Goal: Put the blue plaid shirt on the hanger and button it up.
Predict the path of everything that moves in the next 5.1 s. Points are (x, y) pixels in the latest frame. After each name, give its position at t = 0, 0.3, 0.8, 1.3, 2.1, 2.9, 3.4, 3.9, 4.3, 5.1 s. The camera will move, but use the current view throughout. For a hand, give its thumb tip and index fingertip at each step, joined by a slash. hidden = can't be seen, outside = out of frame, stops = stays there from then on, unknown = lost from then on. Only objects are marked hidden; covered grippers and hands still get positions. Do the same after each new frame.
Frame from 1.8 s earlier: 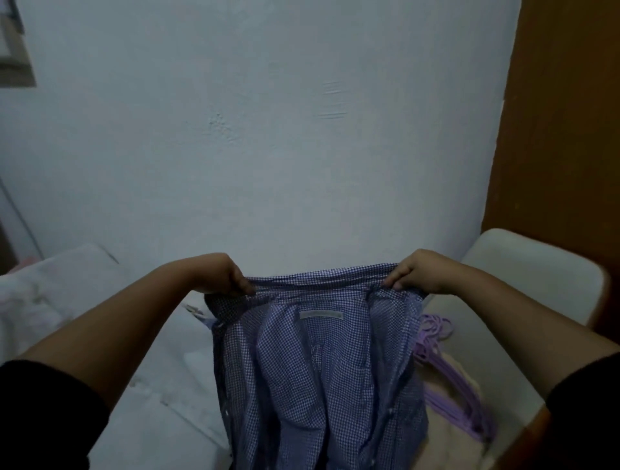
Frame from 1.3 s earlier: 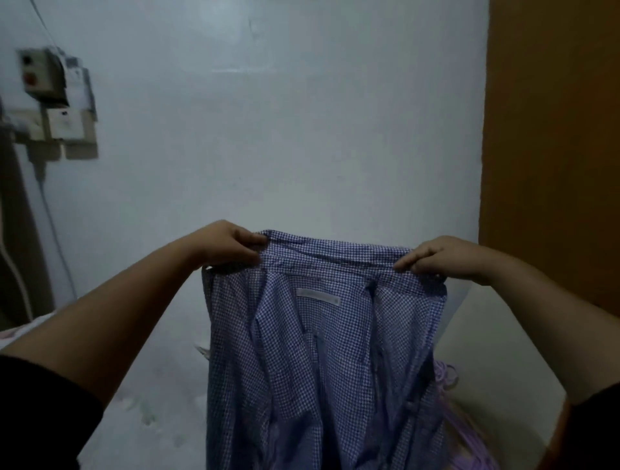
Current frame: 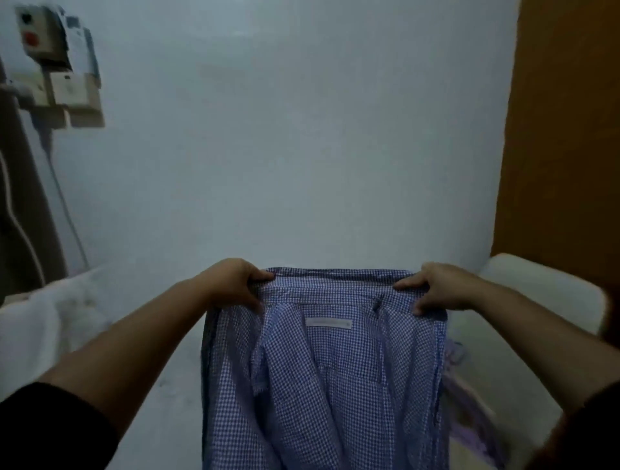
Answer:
blue plaid shirt: (325, 378) (328, 412) (330, 428) (340, 431) (328, 455) (337, 468) outside (337, 466) outside outside
purple plastic hanger: hidden hidden hidden hidden (442, 387) (377, 393) (372, 396) (335, 396) (329, 399) (330, 399)
left hand: (264, 313)/(273, 275) (291, 355)/(283, 335) (298, 394)/(294, 361) (345, 385)/(333, 371) (358, 413)/(344, 394) (301, 397)/(296, 394) (292, 392)/(294, 381) (314, 385)/(313, 369) (322, 409)/(309, 385) (328, 430)/(327, 378)
right hand: (410, 312)/(389, 283) (388, 368)/(374, 345) (375, 398)/(365, 372) (393, 389)/(393, 377) (436, 435)/(455, 398) (398, 411)/(398, 390) (397, 418)/(398, 395) (355, 426)/(357, 379) (351, 433)/(356, 385) (384, 399)/(387, 409)

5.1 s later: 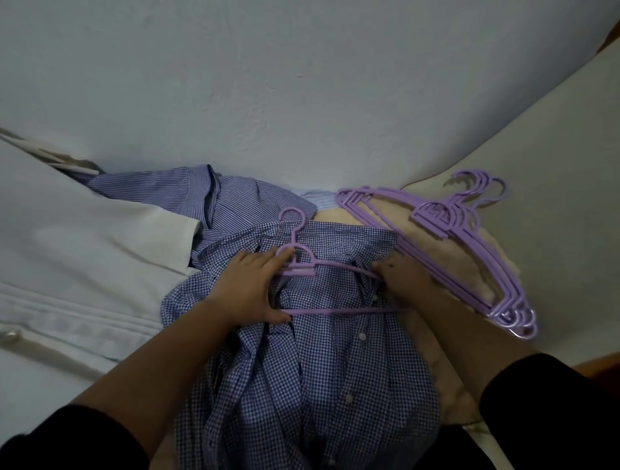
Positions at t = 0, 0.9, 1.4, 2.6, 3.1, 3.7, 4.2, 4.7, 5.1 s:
blue plaid shirt: (305, 349) (300, 342) (289, 340) (304, 362) (299, 354) (294, 347) (295, 356) stops
purple plastic hanger: (295, 271) (286, 253) (282, 249) (291, 266) stops
left hand: (292, 320)/(290, 243) (284, 294)/(269, 219) (278, 283)/(262, 206) (299, 340)/(287, 313) (227, 284)/(226, 270) (216, 276)/(231, 273) (253, 286)/(265, 279) (261, 282)/(269, 275) (266, 287)/(274, 279)
right hand: (374, 264)/(377, 275) (351, 261)/(339, 247) (317, 241)/(311, 217) (333, 326)/(335, 306) (319, 268)/(315, 264) (313, 255)/(312, 270) (284, 278)/(281, 294) (283, 282)/(283, 300) (288, 285)/(284, 293)

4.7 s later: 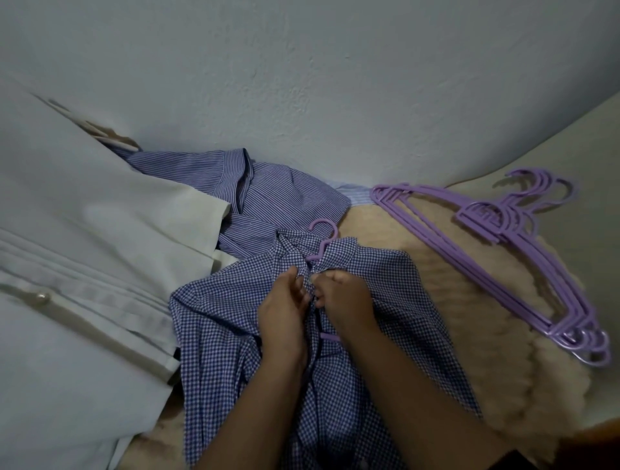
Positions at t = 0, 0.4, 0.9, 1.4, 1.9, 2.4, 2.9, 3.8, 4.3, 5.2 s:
blue plaid shirt: (320, 359) (317, 360) (318, 361) (317, 358) (326, 384) (330, 388) (326, 372) (327, 373) (328, 384) (327, 381)
left hand: (290, 270)/(300, 263) (294, 277)/(304, 269) (313, 283)/(309, 269) (303, 276)/(295, 258) (323, 358)/(303, 320) (334, 354)/(314, 314) (332, 304)/(311, 275) (313, 334)/(294, 298) (325, 339)/(293, 305) (325, 336)/(297, 313)
right hand: (313, 274)/(312, 293) (318, 277)/(313, 285) (323, 279)/(315, 281) (340, 274)/(331, 275) (357, 361)/(353, 335) (401, 361)/(395, 346) (345, 317)/(346, 309) (356, 327)/(347, 340) (342, 334)/(346, 324) (337, 338)/(344, 343)

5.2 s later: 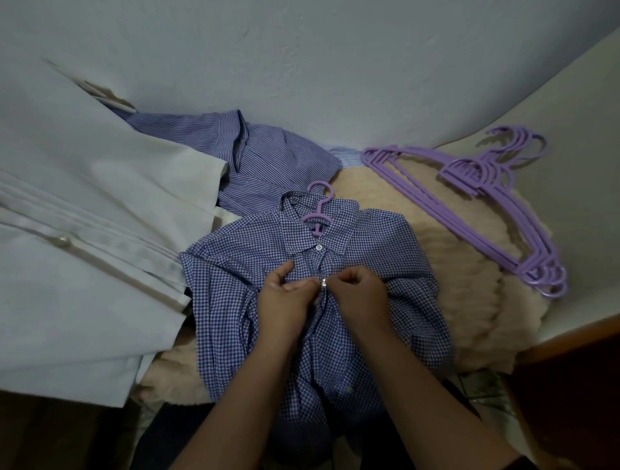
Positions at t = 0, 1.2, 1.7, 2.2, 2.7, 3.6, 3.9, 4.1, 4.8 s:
left hand: (317, 277)/(292, 260) (317, 296)/(297, 277) (323, 333)/(303, 308) (321, 330)/(302, 309) (321, 330)/(304, 309) (325, 326)/(309, 303) (304, 319)/(302, 311) (293, 298)/(299, 310) (298, 267)/(280, 233)
right hand: (328, 279)/(335, 282) (349, 284)/(345, 274) (347, 328)/(342, 329) (331, 331)/(336, 325) (334, 329)/(330, 324) (337, 319)/(334, 309) (343, 320)/(338, 314) (351, 300)/(351, 320) (362, 280)/(364, 270)

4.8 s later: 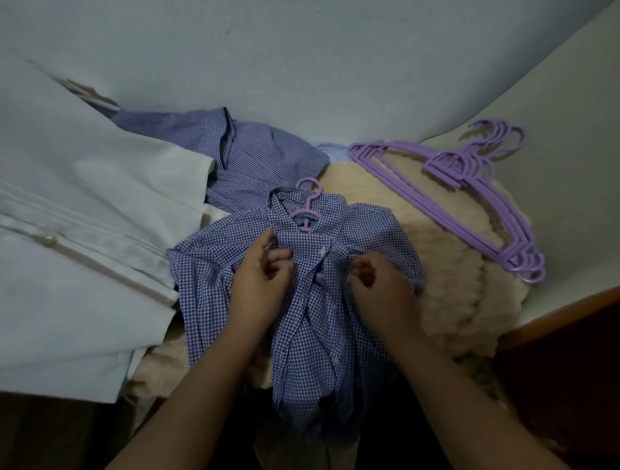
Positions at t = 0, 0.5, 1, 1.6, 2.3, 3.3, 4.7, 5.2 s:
blue plaid shirt: (308, 296) (306, 305) (307, 306) (306, 309) (306, 306) (307, 294) (308, 299) (307, 307)
left hand: (287, 260)/(269, 228) (309, 307)/(284, 271) (316, 313)/(286, 286) (314, 312)/(293, 285) (327, 316)/(303, 285) (282, 233)/(264, 202) (305, 297)/(284, 272) (311, 308)/(293, 284)
right hand: (349, 271)/(351, 261) (328, 306)/(340, 296) (322, 307)/(342, 294) (324, 308)/(344, 292) (326, 307)/(340, 292) (343, 233)/(336, 214) (323, 301)/(323, 299) (325, 306)/(319, 304)

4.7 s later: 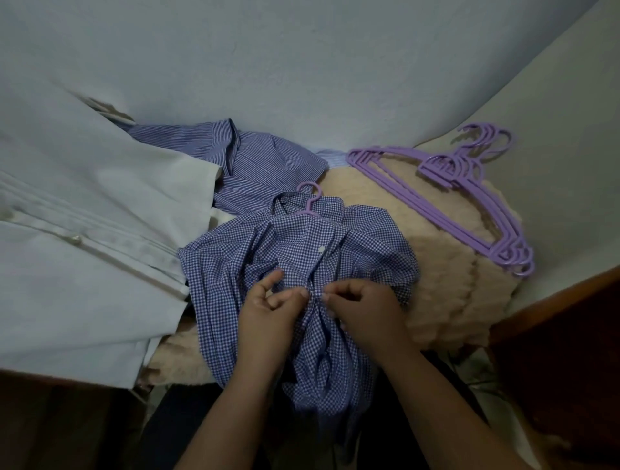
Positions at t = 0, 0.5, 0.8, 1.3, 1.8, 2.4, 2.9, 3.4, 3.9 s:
left hand: (306, 288)/(286, 267) (311, 298)/(295, 277) (311, 300)/(295, 278) (321, 305)/(291, 272) (314, 304)/(296, 283) (296, 301)/(263, 278) (289, 217)/(247, 189) (312, 249)/(288, 223) (302, 297)/(284, 261)
right hand: (322, 292)/(321, 290) (324, 296)/(318, 295) (325, 299)/(316, 290) (322, 296)/(317, 290) (327, 297)/(318, 285) (327, 311)/(339, 286) (359, 222)/(374, 200) (348, 249)/(369, 237) (369, 304)/(369, 282)

